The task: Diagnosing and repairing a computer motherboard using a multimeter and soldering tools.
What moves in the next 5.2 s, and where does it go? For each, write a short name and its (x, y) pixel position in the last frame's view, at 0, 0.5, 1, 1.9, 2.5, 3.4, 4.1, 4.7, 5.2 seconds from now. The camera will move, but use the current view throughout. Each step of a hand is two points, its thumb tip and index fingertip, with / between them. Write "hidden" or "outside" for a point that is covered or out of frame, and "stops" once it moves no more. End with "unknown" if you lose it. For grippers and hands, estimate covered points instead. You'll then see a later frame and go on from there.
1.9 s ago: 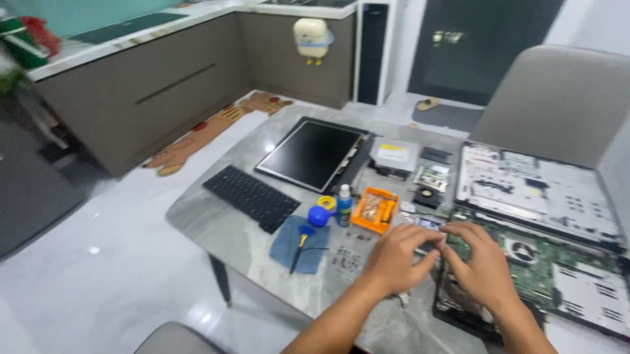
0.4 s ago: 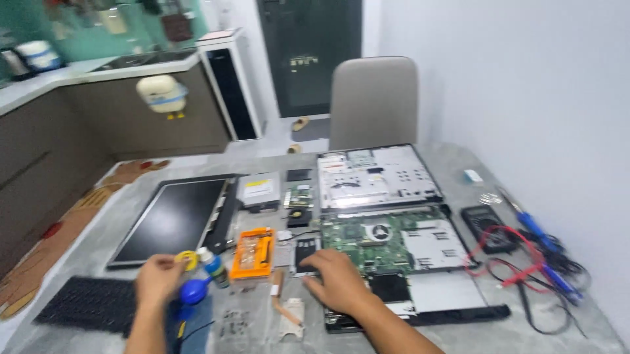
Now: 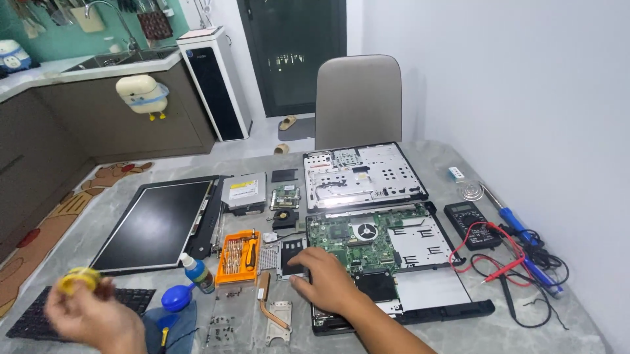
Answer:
yellow solder wire spool: (79, 281) (311, 249) (389, 223) (273, 230) (263, 235) (270, 234) (433, 248) (442, 258) (438, 254)
left hand: (76, 282)/(60, 284) (319, 248)/(302, 233) (387, 221)/(384, 210) (285, 236)/(273, 217) (286, 243)/(272, 222) (289, 239)/(268, 219) (435, 264)/(439, 237) (449, 274)/(437, 243) (444, 271)/(431, 237)
right hand: (292, 279)/(289, 264) (369, 234)/(359, 227) (391, 227)/(389, 213) (297, 234)/(296, 216) (255, 229)/(245, 230) (294, 247)/(291, 229) (504, 211)/(504, 206) (498, 235)/(506, 222) (462, 228)/(480, 203)

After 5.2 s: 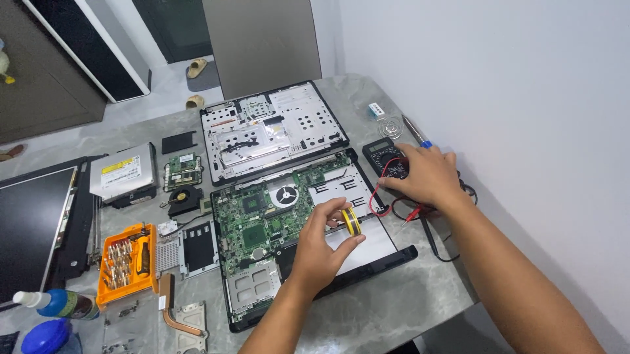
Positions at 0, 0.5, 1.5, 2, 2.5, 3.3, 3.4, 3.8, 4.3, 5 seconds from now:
black multimeter with red and black leads: (387, 160) (386, 160) hidden hidden hidden (348, 91) (344, 90) (353, 92) stops
small white and teal flux box: (375, 110) (375, 110) (375, 110) (375, 110) (375, 110) hidden hidden hidden (377, 109) (378, 97)

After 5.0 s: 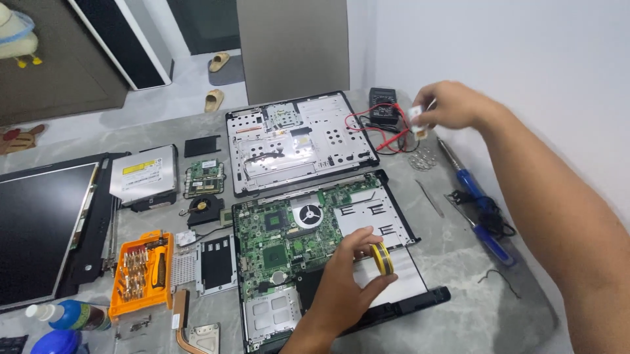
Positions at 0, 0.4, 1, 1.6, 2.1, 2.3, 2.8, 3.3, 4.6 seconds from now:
yellow solder wire spool: (381, 259) (382, 262) (387, 268) (389, 280) (387, 286) (388, 289) (384, 294) stops
small white and teal flux box: (417, 122) (408, 181) (407, 192) stops
blue-handled soldering iron with black cord: (465, 178) (465, 178) (465, 178) (465, 178) (465, 178) (465, 178) (458, 173) (468, 162) (348, 247)
left hand: (392, 277)/(372, 231) (395, 280)/(372, 231) (396, 283)/(393, 247) (392, 296)/(396, 262) (387, 305)/(385, 289) (389, 308)/(391, 288) (388, 279)/(389, 272) (392, 283)/(394, 276) (359, 283)/(378, 284)
right hand: (414, 123)/(416, 117) (405, 179)/(405, 169) (476, 201)/(479, 184) (494, 241)/(499, 224) (492, 233)/(498, 217) (478, 217)/(491, 210) (465, 202)/(480, 200) (474, 204)/(488, 198) (413, 309)/(381, 258)

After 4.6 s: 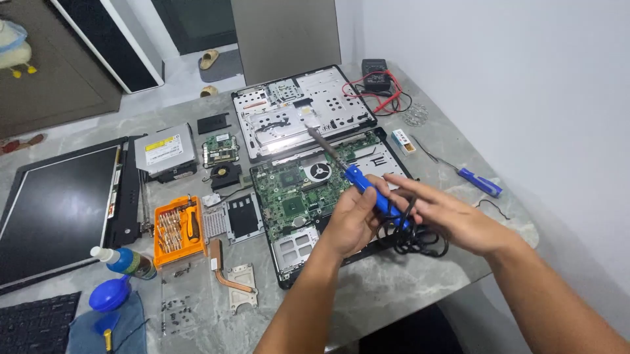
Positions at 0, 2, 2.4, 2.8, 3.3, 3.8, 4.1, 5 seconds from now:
blue-handled soldering iron with black cord: (358, 178) (339, 169) (333, 165) (332, 173) (330, 171) (381, 206) (370, 189) (318, 178)
left hand: (372, 191)/(386, 194) (357, 170)/(364, 178) (351, 171)/(359, 174) (336, 171)/(351, 175) (337, 172)/(353, 178) (434, 234)/(443, 235) (395, 206)/(410, 208) (340, 184)/(344, 178)
right hand: (417, 202)/(387, 178) (587, 338)/outside outside outside outside outside outside (409, 234)/(410, 232)

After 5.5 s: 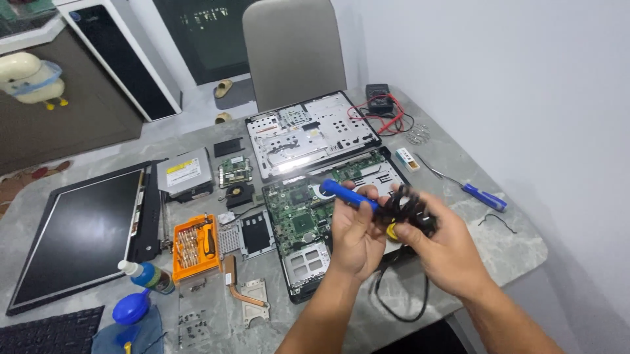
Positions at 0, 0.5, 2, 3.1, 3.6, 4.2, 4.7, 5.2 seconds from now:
blue-handled soldering iron with black cord: (333, 188) (314, 178) (345, 182) (317, 181) (344, 189) (317, 175) (290, 179) (302, 174)
left hand: (365, 203)/(354, 186) (352, 192)/(338, 175) (401, 221)/(382, 187) (353, 192)/(346, 177) (361, 203)/(365, 192) (337, 193)/(340, 181) (321, 191)/(323, 180) (340, 196)/(350, 185)
right hand: (396, 225)/(391, 202) (472, 217)/(469, 223) (444, 225)/(432, 204) (577, 313)/(567, 314) (436, 306)/(411, 293) (522, 204)/(524, 215) outside outside

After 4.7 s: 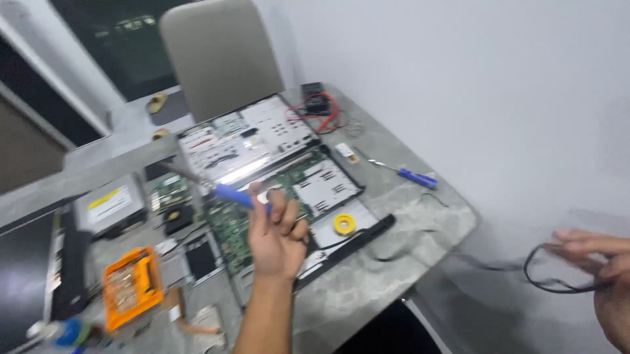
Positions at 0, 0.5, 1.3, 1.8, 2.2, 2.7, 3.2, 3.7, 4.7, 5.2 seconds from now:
blue-handled soldering iron with black cord: (226, 193) (241, 185) (352, 231) (363, 234) (355, 234) (418, 226) (410, 228) (436, 214) (406, 247) (435, 210)
left hand: (259, 200)/(259, 188) (278, 202)/(288, 189) (467, 262)/(484, 265) (477, 265)/(489, 270) (465, 261)/(475, 265) (426, 255)/(446, 258) (420, 254)/(432, 251) (421, 280)/(426, 259) (415, 248)/(394, 243) (432, 223)/(432, 205)
right hand: (611, 256)/(586, 274) outside outside outside outside outside (469, 252)/(458, 243) (437, 221)/(419, 231) (418, 259)/(408, 267) (450, 223)/(440, 240)

